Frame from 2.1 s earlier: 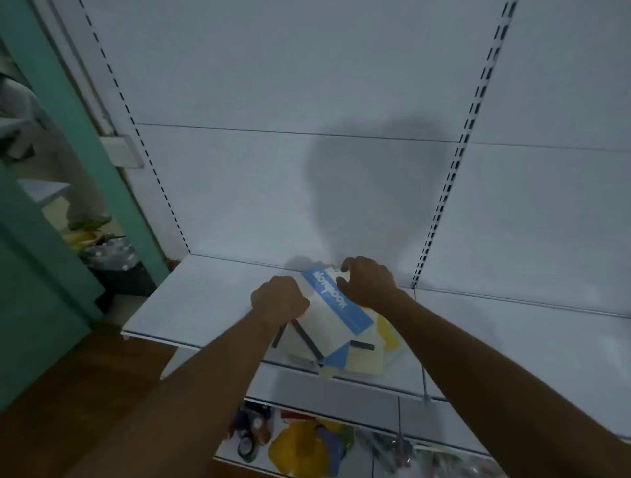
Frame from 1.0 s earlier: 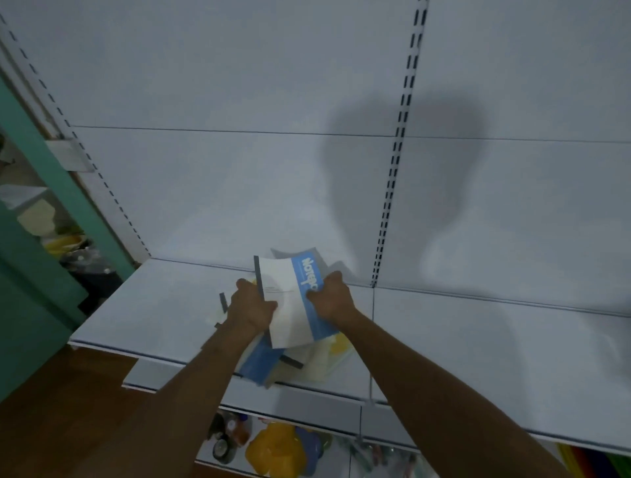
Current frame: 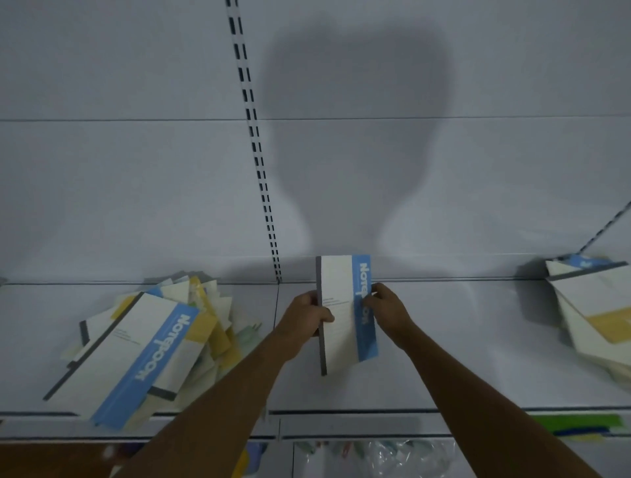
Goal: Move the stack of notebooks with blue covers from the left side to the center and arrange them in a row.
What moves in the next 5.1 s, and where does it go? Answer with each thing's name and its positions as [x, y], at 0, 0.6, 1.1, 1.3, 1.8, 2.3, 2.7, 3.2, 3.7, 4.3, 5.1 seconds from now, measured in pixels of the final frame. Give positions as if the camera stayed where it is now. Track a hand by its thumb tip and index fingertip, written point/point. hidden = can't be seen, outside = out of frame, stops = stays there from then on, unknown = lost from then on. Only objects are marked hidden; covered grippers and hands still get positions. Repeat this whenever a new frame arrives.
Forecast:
white notebook with blue stripe: [346, 311] [354, 328] [348, 326] [352, 324] [352, 324] [352, 324] [352, 324] [352, 324] hidden hidden hidden
white notebook with blue stripe: [126, 358] [126, 358] [126, 358] [126, 358] [123, 358] [123, 350] [207, 301] [337, 315] [354, 324] [346, 326] [352, 317]
white notebook with yellow stripe: hidden hidden hidden hidden hidden hidden [144, 342] [144, 342] [144, 342] [144, 342] [158, 343]
left hand: [331, 318]/[336, 299] [330, 335]/[324, 318] [327, 323]/[320, 312] [268, 302]/[262, 292] [119, 347]/[75, 337] [113, 342]/[85, 341] [188, 297]/[184, 299] [310, 319]/[298, 306] [336, 329]/[323, 323] [314, 323]/[306, 317] [111, 362]/[71, 366]
right hand: [362, 297]/[362, 298] [369, 316]/[378, 314] [359, 308]/[370, 299] [301, 296]/[304, 296] [165, 320]/[195, 301] [159, 309]/[177, 293] [244, 285]/[246, 286] [362, 305]/[365, 295] [374, 319]/[374, 310] [354, 310]/[363, 295] [158, 322]/[175, 303]

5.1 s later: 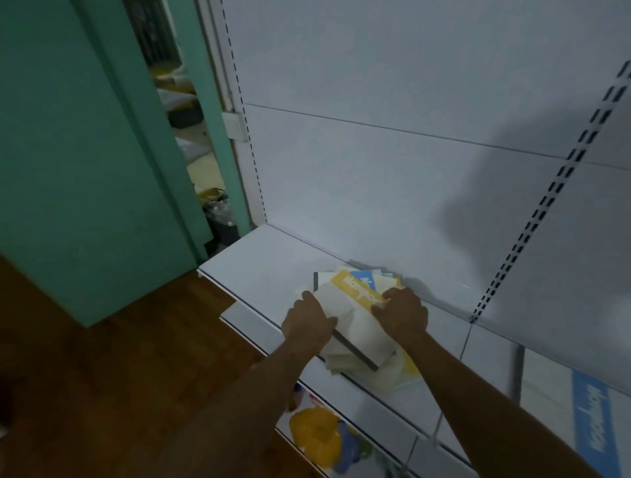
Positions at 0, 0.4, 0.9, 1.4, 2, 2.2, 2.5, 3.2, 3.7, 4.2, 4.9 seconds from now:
white notebook with yellow stripe: [355, 317] [354, 315] [470, 338] [616, 440] [576, 416] stops
white notebook with blue stripe: [361, 279] [361, 279] [361, 279] [361, 279] [361, 279] [361, 279] [349, 312] [347, 318] [358, 317] [471, 354] [585, 431]
left hand: [336, 314]/[310, 302] [321, 300]/[312, 286] [431, 314]/[432, 290] [567, 415]/[564, 376] [499, 366]/[486, 351] [412, 322]/[397, 312] [327, 314]/[307, 307] [324, 330]/[306, 324] [326, 318]/[318, 316] [441, 360]/[427, 338] [551, 461]/[541, 407]
right hand: [373, 302]/[385, 293] [375, 304]/[385, 301] [501, 336]/[507, 335] outside [530, 345]/[537, 344] [448, 294]/[455, 288] [369, 276]/[377, 267] [349, 296]/[364, 273] [386, 282]/[390, 280] [505, 315]/[508, 310] [627, 405]/outside

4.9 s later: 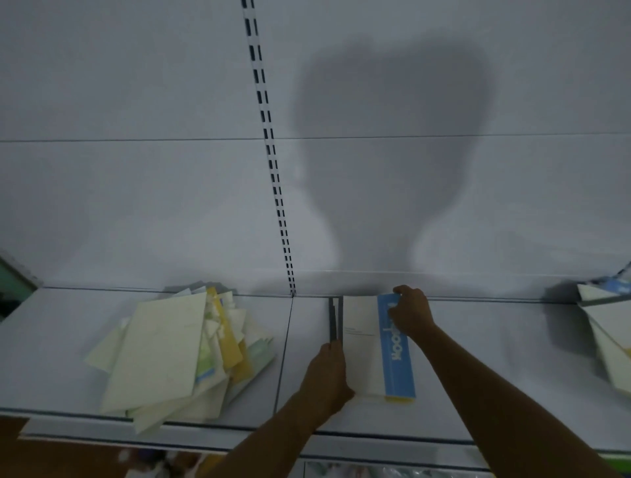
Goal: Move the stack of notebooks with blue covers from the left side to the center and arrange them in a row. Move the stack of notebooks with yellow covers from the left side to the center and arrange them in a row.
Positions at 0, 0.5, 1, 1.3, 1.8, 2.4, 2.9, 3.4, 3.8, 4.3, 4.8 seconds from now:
white notebook with blue stripe: [377, 345] [367, 347] [366, 346] [367, 334] stops
plain cream notebook: [158, 351] [158, 351] [158, 351] [158, 351] [158, 351] [203, 340] [310, 345] [314, 354] [307, 352] [370, 329] [447, 344]
left hand: [356, 386]/[343, 346] [358, 409]/[337, 350] [344, 393]/[331, 352] [282, 347]/[272, 338] [129, 370]/[95, 370] [178, 356]/[154, 354] [279, 362]/[264, 352] [285, 375]/[281, 374] [279, 371]/[273, 373] [342, 348]/[335, 339] [422, 369]/[411, 357]
right hand: [394, 310]/[396, 289] [380, 316]/[386, 298] [375, 317]/[385, 302] [300, 298]/[304, 287] [173, 319]/[206, 299] [231, 304]/[242, 288] [331, 308]/[340, 290] [339, 319]/[344, 305] [333, 318]/[337, 307] [396, 300]/[401, 289] [460, 319]/[464, 306]

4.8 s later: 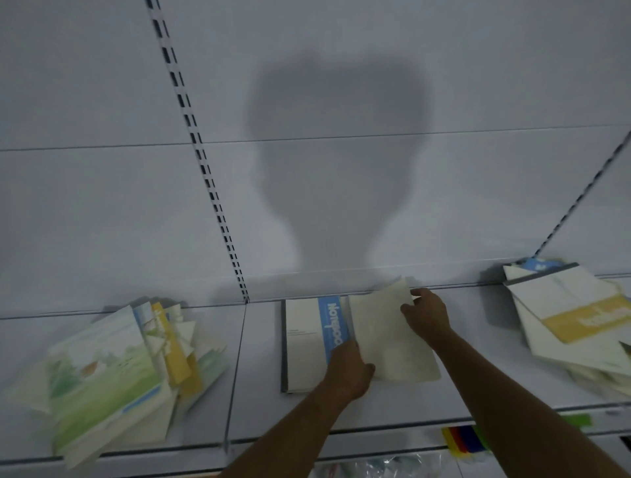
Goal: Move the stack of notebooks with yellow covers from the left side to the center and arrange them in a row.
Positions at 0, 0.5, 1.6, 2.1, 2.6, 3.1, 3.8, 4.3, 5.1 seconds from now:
white notebook with blue stripe: [317, 341] [313, 339] [280, 338] [274, 356] stops
plain cream notebook: [391, 333] [383, 336] [361, 336] [340, 338] stops
green landscape-cover notebook: [104, 377] [104, 377] [104, 377] [104, 377] [114, 367] [115, 365] [293, 331] [424, 333] [421, 328]
left hand: [371, 360]/[362, 350] [368, 359]/[359, 353] [314, 355]/[309, 348] [202, 344]/[199, 343] [78, 375]/[39, 372] [67, 383]/[45, 382] [262, 335]/[248, 327] [404, 349]/[398, 334] [422, 350]/[404, 330]
right hand: [405, 308]/[409, 295] [396, 312]/[404, 298] [373, 315]/[383, 305] [340, 319]/[357, 307] [163, 326]/[173, 320] [118, 361]/[140, 348] [314, 318]/[316, 320] [440, 327]/[446, 317] [436, 328]/[445, 317]

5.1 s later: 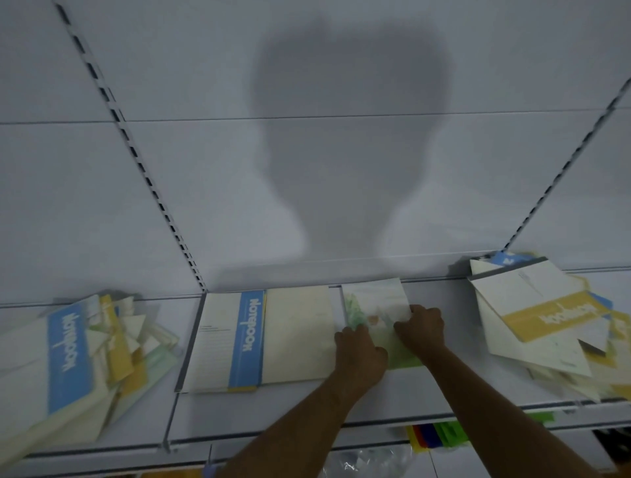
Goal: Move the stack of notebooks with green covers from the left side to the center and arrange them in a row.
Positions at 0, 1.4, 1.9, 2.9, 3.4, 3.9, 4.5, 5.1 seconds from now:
white notebook with blue stripe: [37, 367] [58, 366] [92, 345] [228, 340] [214, 333] stops
plain cream notebook: hidden hidden [44, 362] [44, 362] [44, 362] [51, 365] [90, 341] [285, 334]
left hand: [377, 347]/[363, 326] [5, 378]/outside [30, 351]/[18, 342] [208, 340]/[197, 324] [74, 327]/[70, 324] outside [21, 347]/[13, 355] [253, 328]/[249, 329]
right hand: [397, 323]/[408, 312] [34, 359]/[87, 325] [100, 330]/[122, 315] [247, 336]/[257, 331] [123, 315]/[134, 306] [33, 358]/[78, 322] [112, 328]/[125, 335] [311, 326]/[321, 318]

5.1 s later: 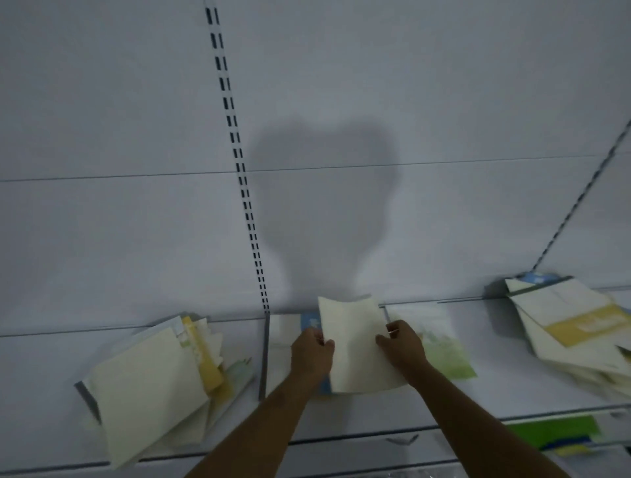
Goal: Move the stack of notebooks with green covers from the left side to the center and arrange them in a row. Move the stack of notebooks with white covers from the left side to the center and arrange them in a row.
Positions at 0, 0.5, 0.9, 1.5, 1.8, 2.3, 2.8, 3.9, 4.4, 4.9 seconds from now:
plain cream notebook: [359, 344] [365, 343] [355, 350] [324, 366] [324, 366] [324, 366] [324, 366] hidden hidden hidden
plain cream notebook: [146, 392] [146, 392] [146, 392] [145, 395] [138, 394] [165, 362] [313, 327] [361, 332] stops
white notebook with small landscape picture: [148, 333] [148, 333] [148, 333] [148, 333] [148, 333] [148, 333] [148, 333] [148, 333] [157, 377] [168, 374]
left hand: [330, 339]/[326, 340] [346, 345]/[332, 331] [318, 339]/[312, 335] [133, 378]/[107, 377] [135, 401]/[89, 402] [122, 359]/[115, 363] [287, 332]/[276, 330] [231, 351]/[208, 338] [103, 410]/[76, 413] [135, 415]/[107, 414]
right hand: [378, 337]/[384, 331] [385, 340]/[391, 329] [351, 320]/[354, 311] [164, 356]/[182, 344] [155, 371]/[185, 346] [184, 329]/[194, 330] [331, 304]/[334, 295] [250, 312]/[257, 297] [128, 367]/[143, 344] [147, 369]/[171, 336]

